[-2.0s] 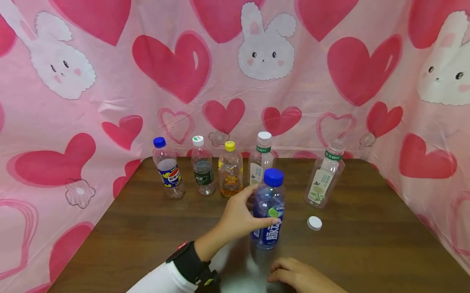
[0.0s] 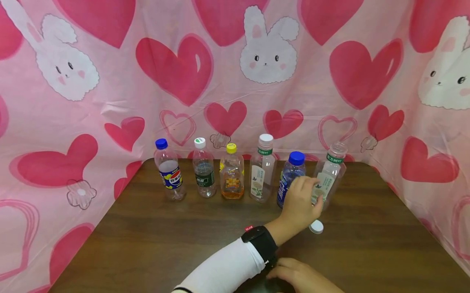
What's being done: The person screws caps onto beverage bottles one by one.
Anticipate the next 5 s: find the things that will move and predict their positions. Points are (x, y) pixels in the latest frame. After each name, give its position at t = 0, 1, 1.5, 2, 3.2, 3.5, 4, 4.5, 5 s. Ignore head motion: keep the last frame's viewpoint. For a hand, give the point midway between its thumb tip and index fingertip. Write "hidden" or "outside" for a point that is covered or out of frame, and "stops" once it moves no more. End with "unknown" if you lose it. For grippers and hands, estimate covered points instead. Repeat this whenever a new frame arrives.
clear tea bottle with green neck band: (328, 177) (330, 176) (334, 180) (292, 203) (254, 253) stops
white bottle cap: (316, 227) (316, 227) (316, 227) (316, 227) (316, 224) (317, 223) (314, 216) (277, 199) (273, 203)
left hand: (319, 188) (331, 169) (335, 173) (287, 196) (242, 245) (242, 245) (242, 246) (246, 246) (247, 243)
right hand: (267, 292) outside outside (292, 283) (310, 229) (312, 226) (307, 219) (274, 206) (270, 212)

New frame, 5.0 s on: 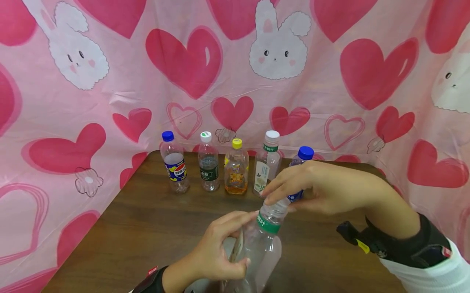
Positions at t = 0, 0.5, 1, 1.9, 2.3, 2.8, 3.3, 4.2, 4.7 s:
clear tea bottle with green neck band: (257, 251) (258, 247) (258, 249) (262, 252) (261, 249) (263, 251) (263, 249) (267, 250) (266, 242)
left hand: (250, 239) (250, 232) (251, 235) (255, 238) (255, 234) (256, 239) (258, 234) (259, 234) (259, 226)
right hand: (276, 210) (276, 201) (277, 204) (279, 208) (271, 203) (276, 208) (274, 205) (276, 208) (289, 201)

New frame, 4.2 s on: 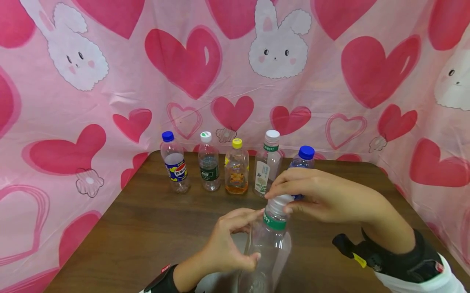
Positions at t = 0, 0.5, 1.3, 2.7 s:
clear tea bottle with green neck band: (267, 251) (265, 243) (268, 222) (336, 188)
white bottle cap: (281, 202) (278, 193) (277, 173) (351, 156)
left hand: (259, 235) (258, 227) (264, 207) (336, 182)
right hand: (275, 209) (289, 202) (281, 276) (280, 292)

